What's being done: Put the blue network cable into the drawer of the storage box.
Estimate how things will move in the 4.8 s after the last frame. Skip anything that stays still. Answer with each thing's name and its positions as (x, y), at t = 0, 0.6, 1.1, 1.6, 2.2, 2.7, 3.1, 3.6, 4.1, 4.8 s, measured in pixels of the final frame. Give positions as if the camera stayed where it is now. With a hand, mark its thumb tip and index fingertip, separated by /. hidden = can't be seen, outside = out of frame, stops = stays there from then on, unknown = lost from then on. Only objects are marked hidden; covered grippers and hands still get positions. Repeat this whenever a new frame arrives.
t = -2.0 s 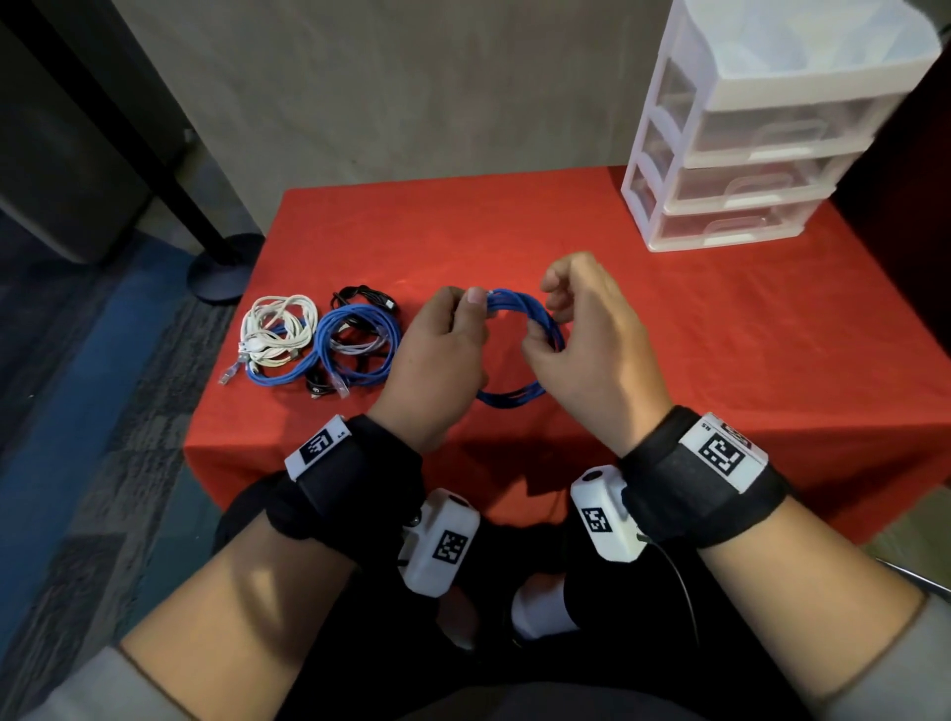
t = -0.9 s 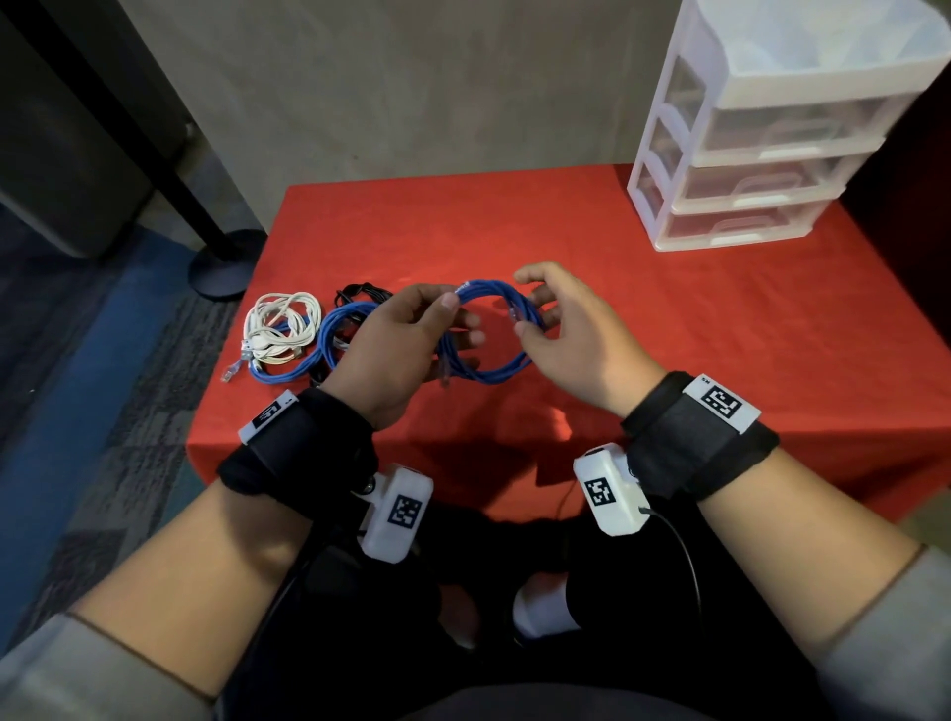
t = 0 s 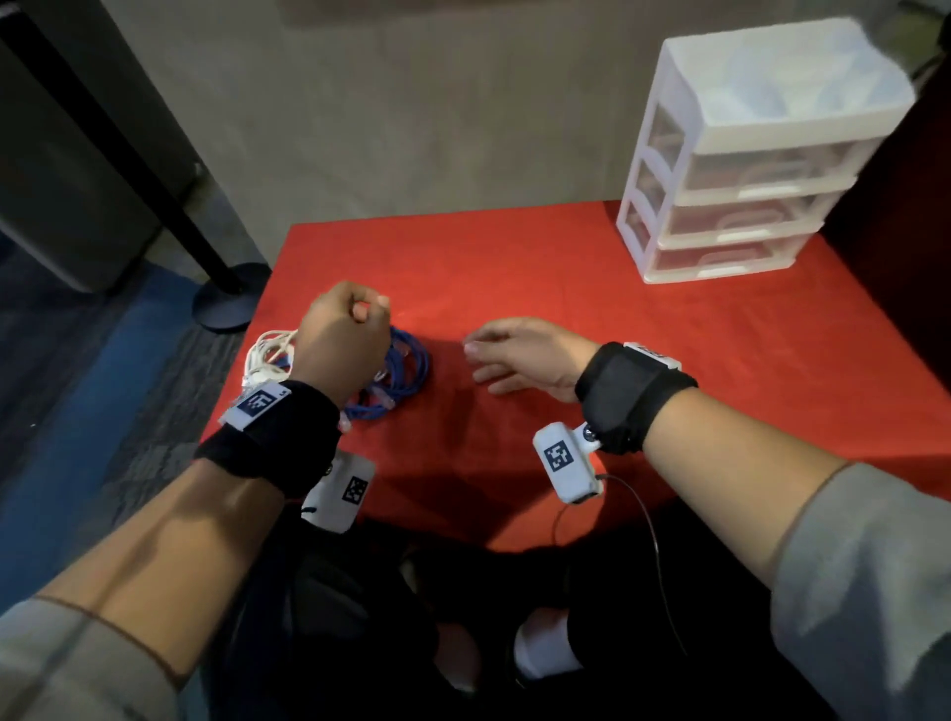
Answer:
blue network cable: (395, 364) (395, 364) (395, 364) (395, 364) (395, 364) (395, 364) hidden hidden hidden (711, 293)
clear plastic drawer: (722, 260) (722, 260) (729, 263) (754, 298) stops
left hand: (383, 295)/(384, 305) (702, 141)/(711, 123) (717, 130)/(722, 119) (719, 134)/(722, 124) (637, 230)/(649, 215) unknown
right hand: (470, 345)/(468, 346) (739, 246)/(732, 244) (732, 254)/(727, 254) (761, 316)/(747, 321) (684, 321)/(680, 326) unknown

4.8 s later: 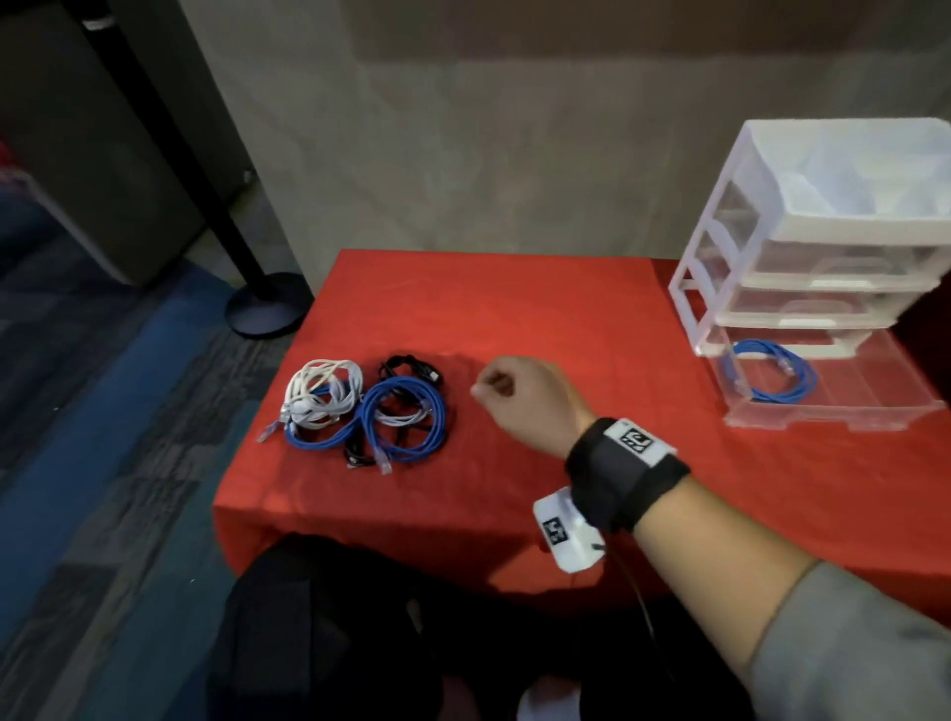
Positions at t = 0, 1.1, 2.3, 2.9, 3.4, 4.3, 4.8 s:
blue network cable: (403, 418) hidden (824, 361) stops

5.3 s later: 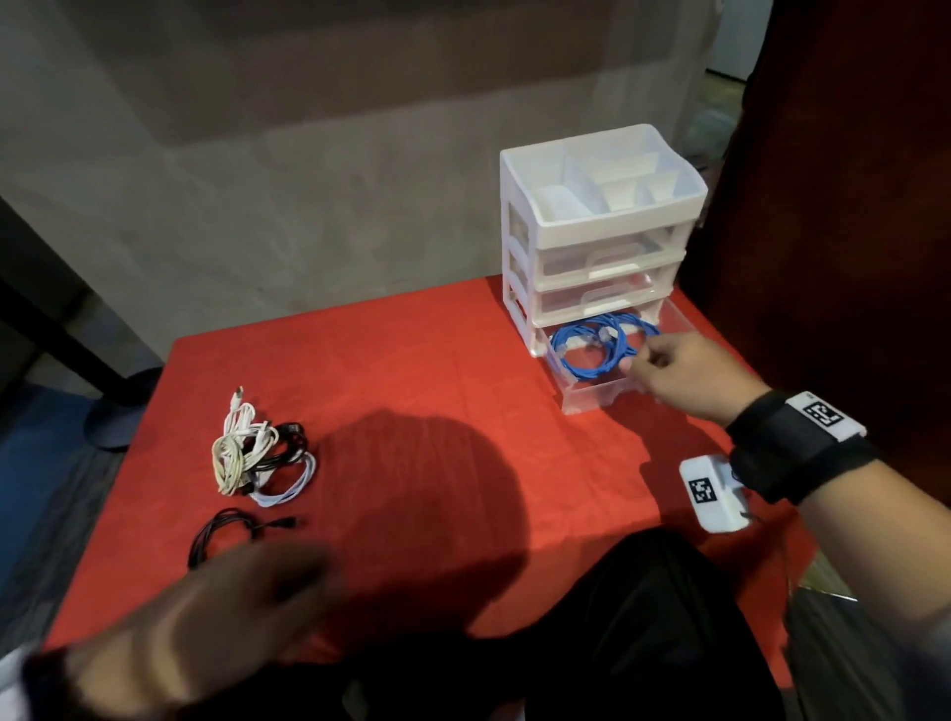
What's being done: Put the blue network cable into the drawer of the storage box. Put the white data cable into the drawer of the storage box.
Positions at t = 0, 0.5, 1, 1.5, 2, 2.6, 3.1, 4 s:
clear plastic drawer: (618, 366) (614, 353) (571, 334) stops
clear plastic drawer: (605, 296) (605, 296) (609, 298) (638, 331) (625, 334) stops

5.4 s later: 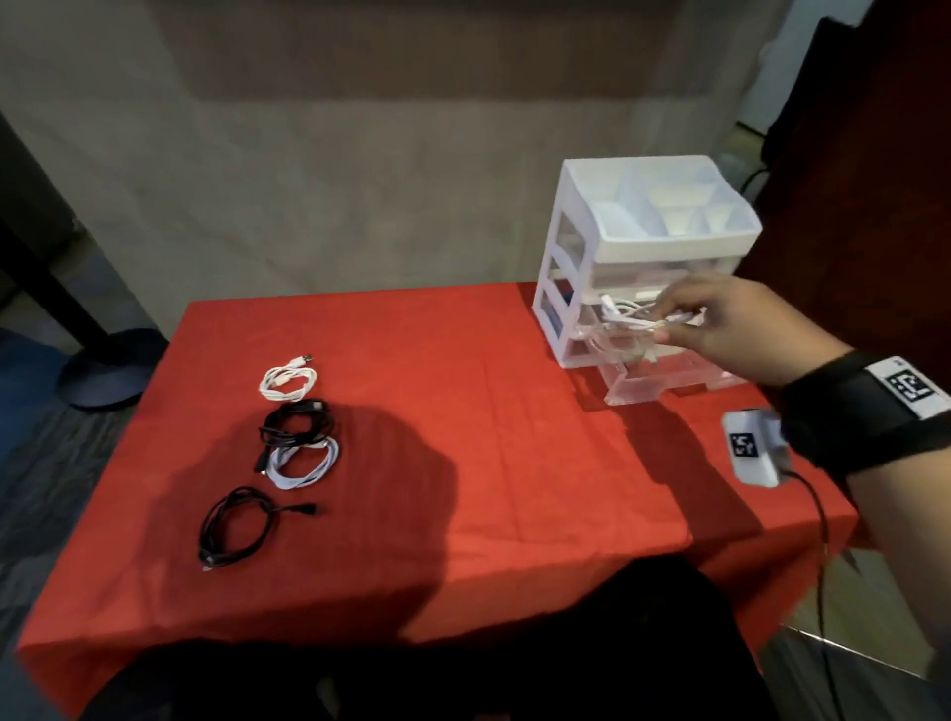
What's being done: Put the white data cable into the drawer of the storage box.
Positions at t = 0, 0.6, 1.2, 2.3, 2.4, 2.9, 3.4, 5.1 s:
bluish-white data cable: (302, 462) (302, 462) hidden hidden hidden (672, 335) stops
small white data cable: (288, 381) (288, 381) (288, 381) (288, 381) (288, 381) (288, 381) hidden (691, 338)

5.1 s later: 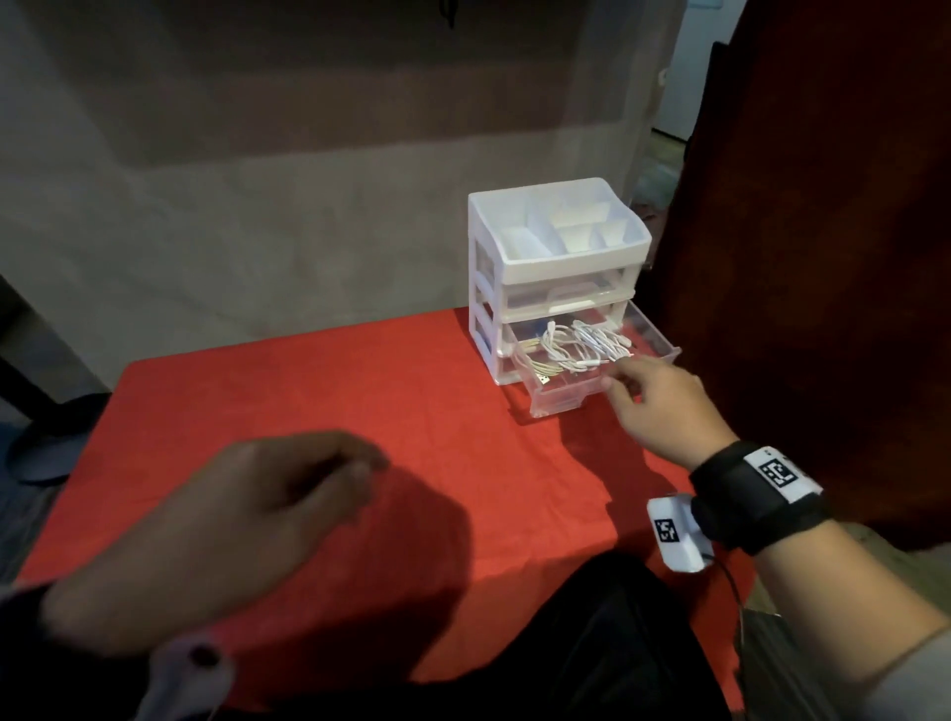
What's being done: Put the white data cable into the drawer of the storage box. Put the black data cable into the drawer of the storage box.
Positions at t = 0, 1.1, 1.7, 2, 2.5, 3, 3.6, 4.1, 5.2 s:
thick black data cable: (247, 469) (247, 469) (247, 469) (247, 469) hidden hidden hidden (554, 307) (554, 307)
clear plastic drawer: (569, 293) (575, 291) (598, 310) (581, 314) stops

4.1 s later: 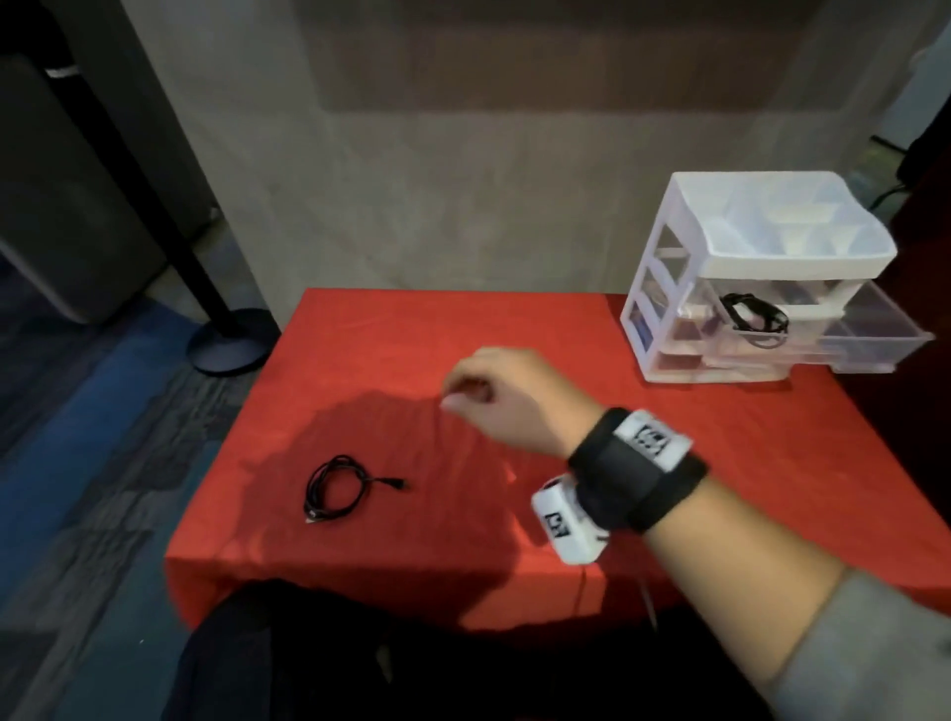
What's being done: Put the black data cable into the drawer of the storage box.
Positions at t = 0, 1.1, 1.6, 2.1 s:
thin black data cable: (339, 488) hidden hidden (803, 319)

